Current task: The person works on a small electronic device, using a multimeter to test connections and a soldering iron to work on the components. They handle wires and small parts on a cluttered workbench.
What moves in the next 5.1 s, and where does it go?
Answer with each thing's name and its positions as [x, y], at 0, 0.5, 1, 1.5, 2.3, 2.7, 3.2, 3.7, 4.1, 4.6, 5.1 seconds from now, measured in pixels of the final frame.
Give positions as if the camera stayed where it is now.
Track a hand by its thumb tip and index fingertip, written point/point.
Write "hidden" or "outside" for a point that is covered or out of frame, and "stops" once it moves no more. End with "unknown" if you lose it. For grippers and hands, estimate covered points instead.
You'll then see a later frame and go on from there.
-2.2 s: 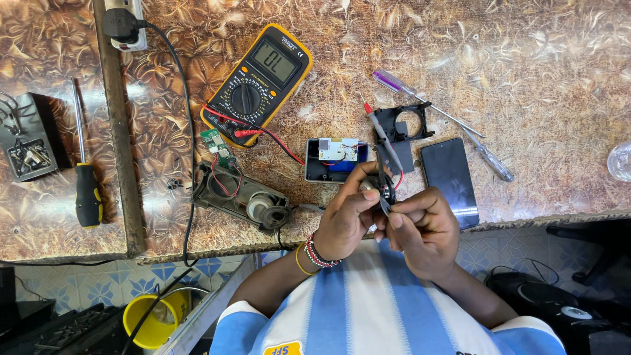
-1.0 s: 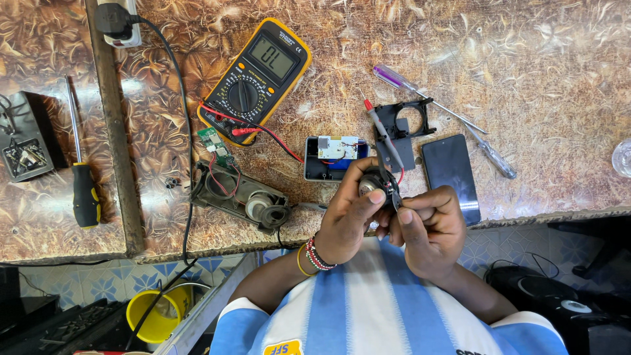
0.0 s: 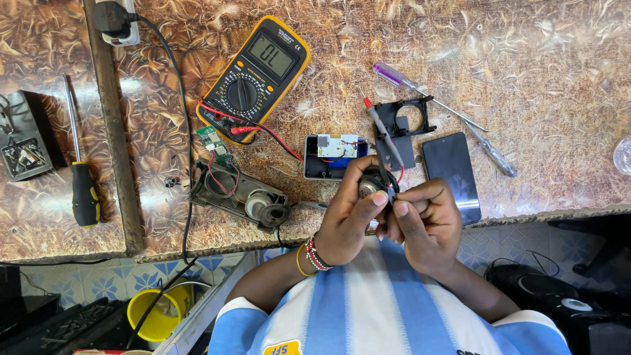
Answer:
small round black speaker: [378, 186] [377, 188] [373, 192] [372, 198] [373, 202] [375, 206] [373, 199] [373, 202] [374, 202] [370, 195] [369, 190]
thin metal blade: [392, 196] [397, 200] [398, 208] [392, 212] [397, 216] [396, 216] [395, 212] [396, 214] [396, 214] [395, 208] [403, 208]
left hand: [378, 194]/[389, 169] [379, 196]/[391, 172] [376, 200]/[393, 175] [376, 199]/[393, 190] [377, 199]/[393, 195] [382, 201]/[394, 198] [381, 196]/[393, 191] [380, 197]/[392, 193] [382, 200]/[395, 197] [378, 190]/[389, 187] [373, 189]/[387, 182]
right hand: [400, 205]/[400, 198] [405, 208]/[406, 200] [413, 214]/[407, 205] [407, 214]/[396, 209] [410, 218]/[399, 212] [413, 215]/[399, 211] [411, 212]/[398, 208] [413, 216]/[402, 210] [411, 212]/[399, 210] [409, 209]/[398, 204] [417, 211]/[406, 202]

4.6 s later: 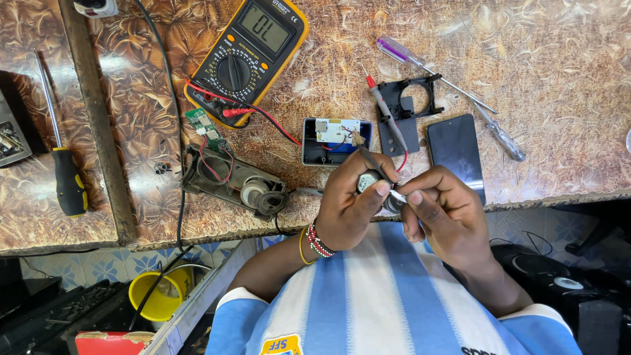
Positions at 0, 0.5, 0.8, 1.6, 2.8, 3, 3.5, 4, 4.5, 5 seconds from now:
small round black speaker: [374, 184] [372, 178] [376, 177] [373, 169] [369, 181] [369, 180] [372, 180] stops
thin metal blade: [399, 196] [407, 196] [422, 171] [406, 181] [393, 192] [393, 190] stops
left hand: [382, 178]/[395, 175] [377, 177]/[391, 170] [383, 179]/[396, 168] [369, 168]/[382, 154] [370, 190]/[387, 160] [373, 189]/[389, 160] [369, 186]/[388, 160] [370, 183]/[386, 156] stops
right hand: [413, 197]/[402, 192] [422, 199]/[410, 190] [396, 188]/[402, 178] [388, 197]/[391, 196] [403, 205]/[404, 189] [403, 202]/[404, 188] [407, 201]/[406, 189] [409, 202]/[411, 189] [411, 200]/[409, 188] [408, 195]/[407, 185]

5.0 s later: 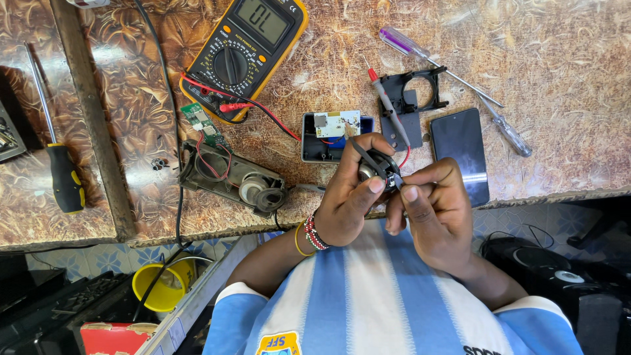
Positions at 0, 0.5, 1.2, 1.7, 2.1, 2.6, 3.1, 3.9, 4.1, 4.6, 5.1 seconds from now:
white circuit board: [337, 123] [337, 123] [337, 123] [337, 123] [334, 130] [326, 134] [334, 121] [335, 125] stops
left hand: [373, 178]/[387, 151] [376, 184]/[394, 156] [383, 189]/[398, 160] [381, 189]/[396, 163] [386, 187]/[393, 150] [391, 186]/[392, 152] [375, 182]/[394, 155] [377, 191]/[400, 164] [376, 188]/[397, 162] [371, 183]/[390, 161] [385, 185]/[396, 153]
right hand: [411, 192]/[410, 181] [418, 197]/[420, 184] [413, 197]/[415, 186] [410, 192]/[412, 183] [417, 184]/[414, 176] [415, 176]/[405, 170] [414, 194]/[413, 176] [414, 197]/[412, 183] [416, 197]/[413, 182] [414, 194]/[413, 182] [415, 185]/[411, 175]

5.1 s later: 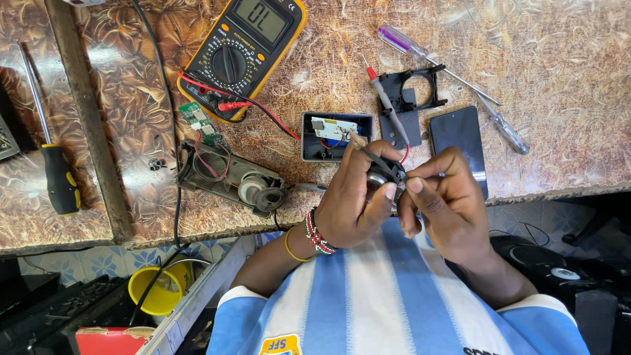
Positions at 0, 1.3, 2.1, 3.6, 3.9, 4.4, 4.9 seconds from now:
right hand: [416, 184]/[412, 175] [415, 190]/[412, 181] [416, 194]/[417, 181] [405, 192]/[406, 180] [407, 191]/[408, 184] [407, 198]/[410, 187] [401, 198]/[401, 188]

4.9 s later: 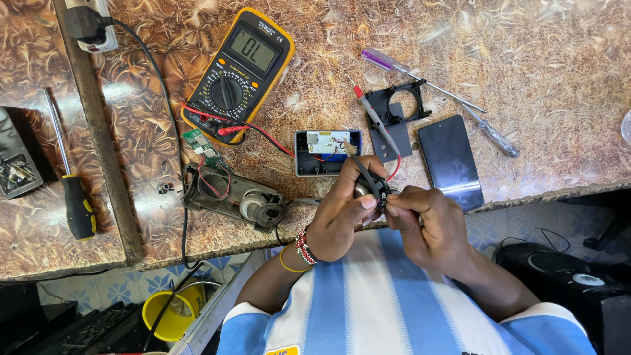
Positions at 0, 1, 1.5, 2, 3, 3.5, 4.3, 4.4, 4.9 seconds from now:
small round black speaker: [371, 191] [368, 187] [366, 190] [368, 203] [371, 208] [363, 207] [350, 212] [352, 212] [361, 215]
thin metal blade: hidden hidden hidden hidden [393, 172] [386, 188] [373, 215] [374, 215] [380, 214]
left hand: [369, 200]/[385, 176] [368, 196]/[382, 169] [368, 190]/[382, 174] [370, 199]/[394, 187] [375, 201]/[389, 198] [367, 194]/[389, 195] [353, 189]/[374, 208] [354, 187]/[375, 208] [363, 193]/[388, 197]
right hand: [391, 208]/[391, 198] [399, 199]/[386, 185] [385, 188]/[384, 189] [415, 185]/[408, 198] [389, 199]/[389, 201] [413, 208]/[398, 194] [394, 217]/[382, 211] stops

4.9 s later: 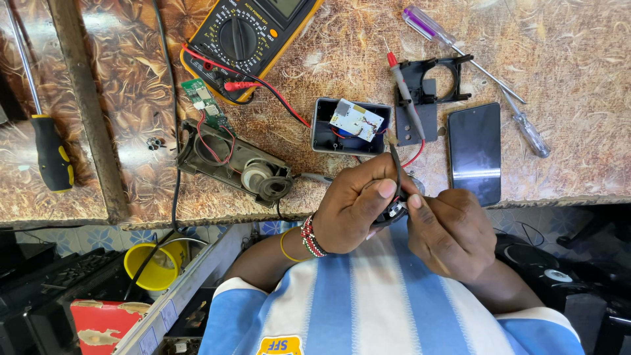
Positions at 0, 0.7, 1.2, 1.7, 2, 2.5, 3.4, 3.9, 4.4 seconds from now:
small round black speaker: [385, 205] [385, 203] [384, 206] [389, 207] [388, 204] [386, 195] [382, 198] [381, 193] [386, 191]
thin metal blade: [404, 205] [410, 205] [407, 209] [410, 203] [424, 192] [450, 171] [460, 195] [411, 208] [408, 190]
left hand: [393, 181]/[417, 188] [387, 179]/[413, 192] [386, 185]/[412, 194] [391, 186]/[417, 188] [387, 190]/[415, 190] [397, 193]/[409, 176] [384, 176]/[408, 188] [390, 177]/[411, 183] [392, 167]/[413, 182]
right hand: [417, 205]/[406, 202] [424, 199]/[414, 196] [427, 203]/[416, 207] [422, 205]/[415, 198] [461, 201]/[431, 188] [410, 200]/[415, 192] [423, 229]/[425, 209] [420, 217]/[427, 205] [417, 197]/[413, 196]

